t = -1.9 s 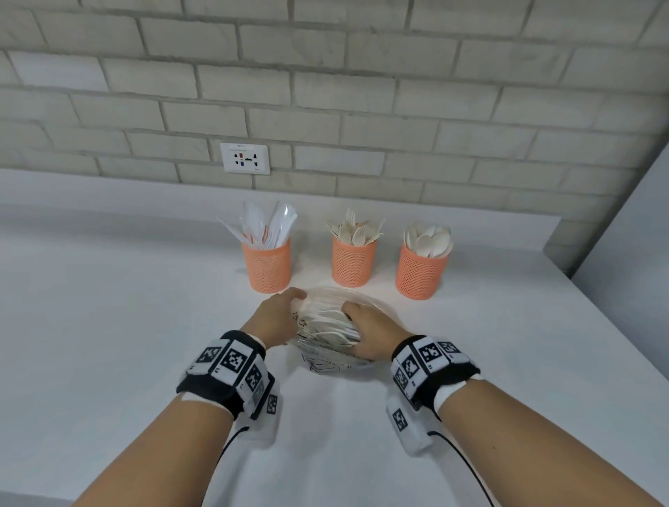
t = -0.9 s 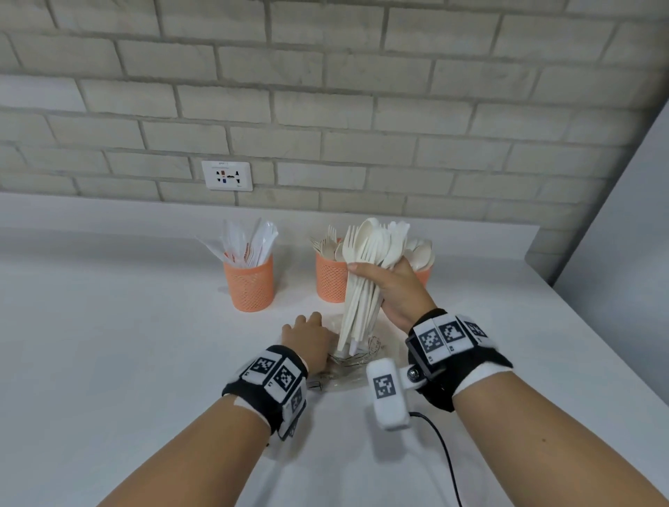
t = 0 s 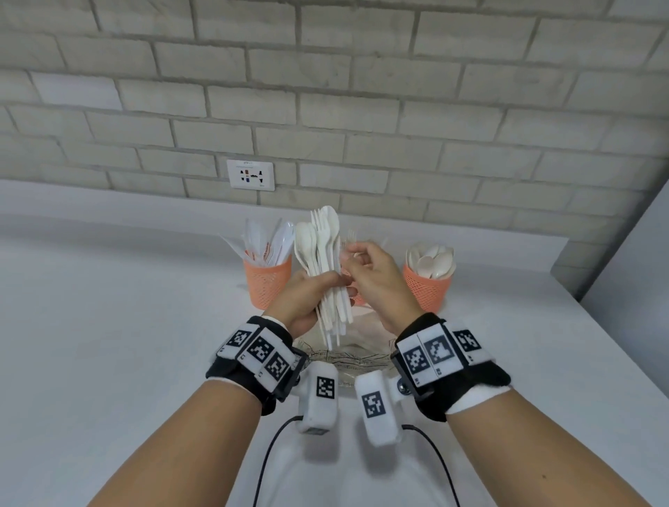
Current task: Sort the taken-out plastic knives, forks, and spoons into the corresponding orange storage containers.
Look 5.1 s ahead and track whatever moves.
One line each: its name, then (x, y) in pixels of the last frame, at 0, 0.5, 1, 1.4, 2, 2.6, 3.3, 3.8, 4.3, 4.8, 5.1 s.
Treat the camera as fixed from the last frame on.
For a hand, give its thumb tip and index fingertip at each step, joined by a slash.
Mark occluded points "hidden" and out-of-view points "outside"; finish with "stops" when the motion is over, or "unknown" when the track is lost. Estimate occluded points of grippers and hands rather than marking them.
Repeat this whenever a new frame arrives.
bunch of white plastic cutlery: (326, 273) (321, 276) (306, 273) (308, 277) (278, 266) (248, 255) (219, 249) (224, 248) (228, 250) (224, 243) (203, 241)
few white plastic knives: hidden hidden (339, 235) (320, 236) (285, 229) (271, 231) (270, 209) (260, 240) hidden hidden hidden
white plastic knife: hidden hidden hidden hidden hidden hidden hidden hidden hidden (237, 220) (257, 200)
left hand: (350, 281)/(355, 266) (337, 283)/(352, 275) (327, 279)/(337, 275) (325, 286)/(339, 272) (296, 270)/(307, 246) (267, 257)/(281, 253) (242, 249)/(246, 235) (245, 247)/(252, 238) (241, 257)/(257, 240) (245, 237)/(252, 232) (219, 232)/(223, 232)
right hand: (340, 250)/(339, 247) (332, 262)/(336, 255) (345, 248)/(341, 248) (314, 260)/(313, 262) (284, 246)/(281, 235) (273, 232)/(269, 235) (279, 205)/(275, 197) (258, 199)/(256, 179) (223, 231)/(228, 230) (238, 212)/(241, 219) (274, 179)/(274, 171)

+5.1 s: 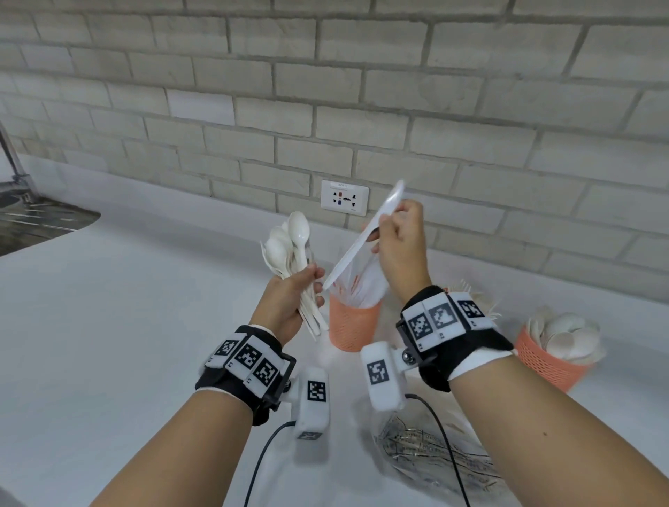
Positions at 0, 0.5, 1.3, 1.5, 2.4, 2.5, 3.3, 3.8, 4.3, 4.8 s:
bunch of white plastic cutlery: (298, 272) (289, 275) (312, 257) (331, 256) (359, 257) (370, 258) (359, 293) (341, 287) (336, 285) (313, 274)
white plastic knife: (364, 236) (352, 252) hidden hidden hidden hidden hidden hidden hidden hidden
white plastic knife: hidden hidden hidden hidden hidden hidden (363, 294) (360, 292) (366, 303) (384, 245)
left hand: (316, 265)/(320, 266) (314, 263)/(317, 261) (328, 273)/(336, 275) (335, 279)/(324, 266) (361, 284)/(350, 272) (373, 288)/(359, 267) (388, 295)/(388, 309) (365, 276)/(375, 278) (361, 282)/(370, 269) (337, 282)/(339, 273)
right hand: (387, 215)/(389, 207) (366, 241)/(379, 195) (290, 269)/(314, 243) (305, 276)/(323, 250) (337, 247)/(379, 209) (338, 250)/(386, 211) (357, 251)/(366, 227) (359, 261)/(363, 255) (355, 264)/(358, 253) (398, 228)/(410, 191)

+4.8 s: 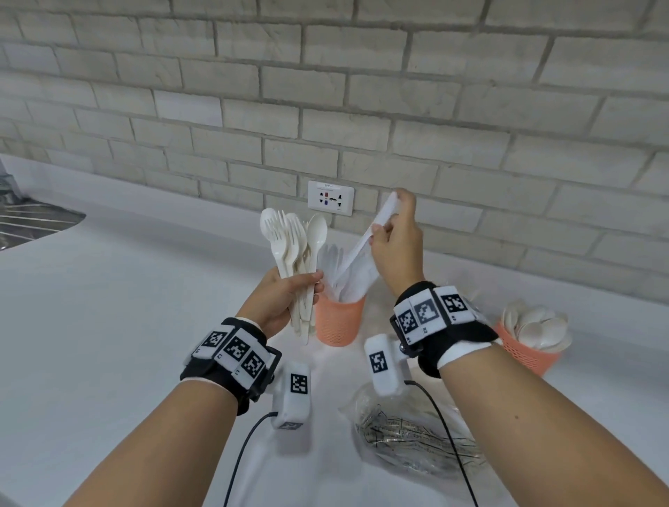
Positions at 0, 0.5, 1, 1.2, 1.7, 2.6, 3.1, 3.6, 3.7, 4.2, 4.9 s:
bunch of white plastic cutlery: (298, 270) (307, 266) (372, 262) (408, 268) (457, 280) (402, 263) (398, 262) (396, 265) (399, 266) (411, 266) (408, 263)
white plastic knife: (364, 240) (348, 274) hidden hidden hidden hidden hidden hidden hidden hidden hidden
few white plastic forks: hidden hidden hidden (442, 265) (506, 289) (590, 245) (473, 267) (458, 279) (454, 292) (454, 292) hidden
left hand: (321, 277)/(323, 269) (333, 275)/(334, 261) (391, 293)/(388, 251) (422, 285)/(425, 258) (465, 279)/(465, 265) (421, 267)/(418, 262) (418, 265)/(418, 264) (414, 266)/(417, 265) (416, 269)/(419, 266) (428, 264)/(428, 265) (432, 281)/(413, 244)
right hand: (378, 225)/(389, 190) (359, 250)/(350, 218) (361, 267)/(378, 251) (410, 267)/(406, 271) (456, 264)/(443, 268) (538, 230)/(542, 224) (434, 260)/(445, 254) (441, 240)/(441, 258) (451, 237)/(447, 260) (429, 263)/(439, 265) (402, 250)/(401, 253)

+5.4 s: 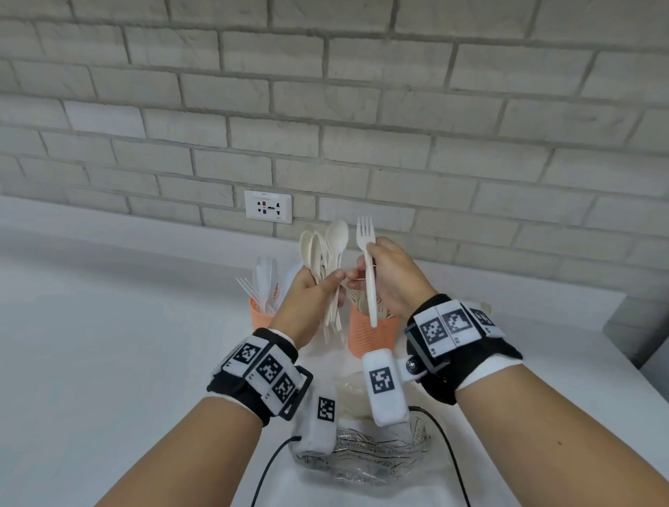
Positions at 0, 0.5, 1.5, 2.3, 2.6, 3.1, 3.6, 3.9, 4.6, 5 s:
bunch of white plastic cutlery: (327, 274) (329, 282) (341, 282) (323, 283) (321, 279) (320, 278) (337, 273) (379, 289) (551, 288) (513, 299)
white plastic fork: (369, 270) (355, 249) (373, 249) (395, 278) (405, 239) (389, 281) hidden hidden hidden hidden
left hand: (341, 270)/(348, 271) (354, 292)/(348, 289) (350, 300)/(346, 291) (340, 285)/(348, 284) (335, 275)/(345, 274) (338, 276)/(345, 277) (354, 276)/(361, 285) (396, 320)/(394, 312) (487, 343)/(435, 287) (482, 342)/(432, 288)
right hand: (367, 244)/(357, 248) (334, 248)/(325, 247) (354, 241)/(350, 239) (390, 272)/(393, 267) (393, 232)/(396, 228) (389, 259)/(388, 263) (338, 260)/(338, 275) (343, 290)/(344, 287) (516, 265)/(519, 272) (472, 292)/(511, 257)

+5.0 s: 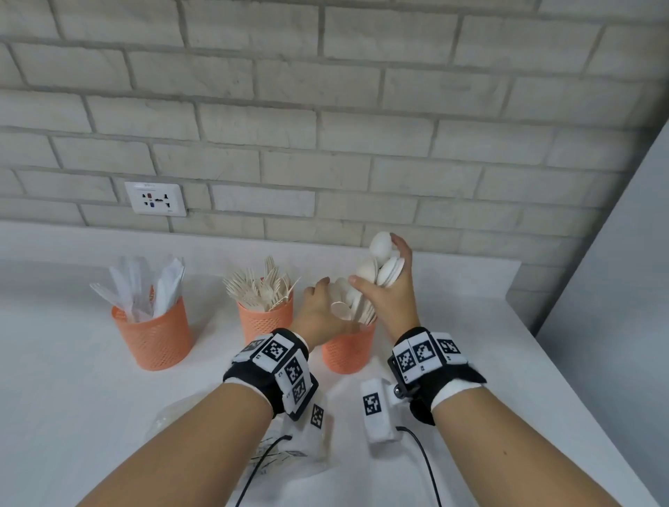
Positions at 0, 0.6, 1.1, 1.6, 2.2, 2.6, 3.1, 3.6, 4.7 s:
clear plastic cutlery bag: (256, 439) (256, 439) (256, 439) (256, 439) (247, 419) (240, 425) (235, 428) (239, 418) (169, 451)
bunch of white plastic cutlery: (375, 280) (355, 281) (342, 300) (346, 307) stops
second bunch of white plastic cutlery: hidden hidden hidden hidden (240, 411) (242, 401) (244, 396) (270, 326) (201, 338)
left hand: (365, 325)/(324, 274) (368, 327)/(332, 279) (364, 327)/(330, 278) (243, 298)/(233, 318) (199, 421)/(220, 355) (176, 400)/(214, 362) (172, 387)/(199, 354) (187, 395)/(179, 366) (234, 352)/(243, 335)
right hand: (350, 275)/(385, 235) (363, 253)/(376, 215) (353, 283)/(339, 277) (253, 332)/(240, 333) (252, 468)/(262, 415) (253, 438)/(262, 409) (235, 429)/(227, 379) (243, 313)/(243, 311) (211, 312)/(219, 327)

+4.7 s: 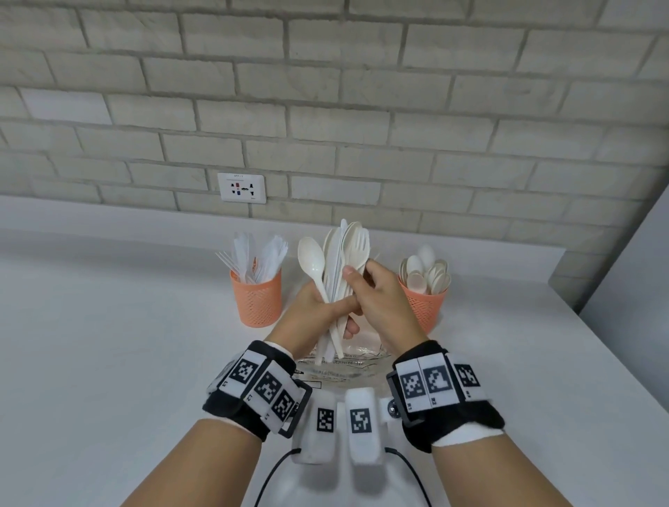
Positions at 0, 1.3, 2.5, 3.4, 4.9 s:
second bunch of white plastic cutlery: (336, 286) (326, 287) (314, 283) (308, 281) (272, 258)
small bundle of white plastic knives: hidden (349, 295) (336, 256) (324, 261) (292, 266)
left hand: (364, 296)/(365, 286) (348, 293)/(352, 280) (334, 290)/(348, 277) (328, 286)/(341, 268) (301, 258)/(309, 258)
right hand: (345, 266)/(345, 280) (350, 277)/(352, 277) (331, 269)/(325, 261) (306, 264)/(308, 268) (293, 248)/(295, 253)

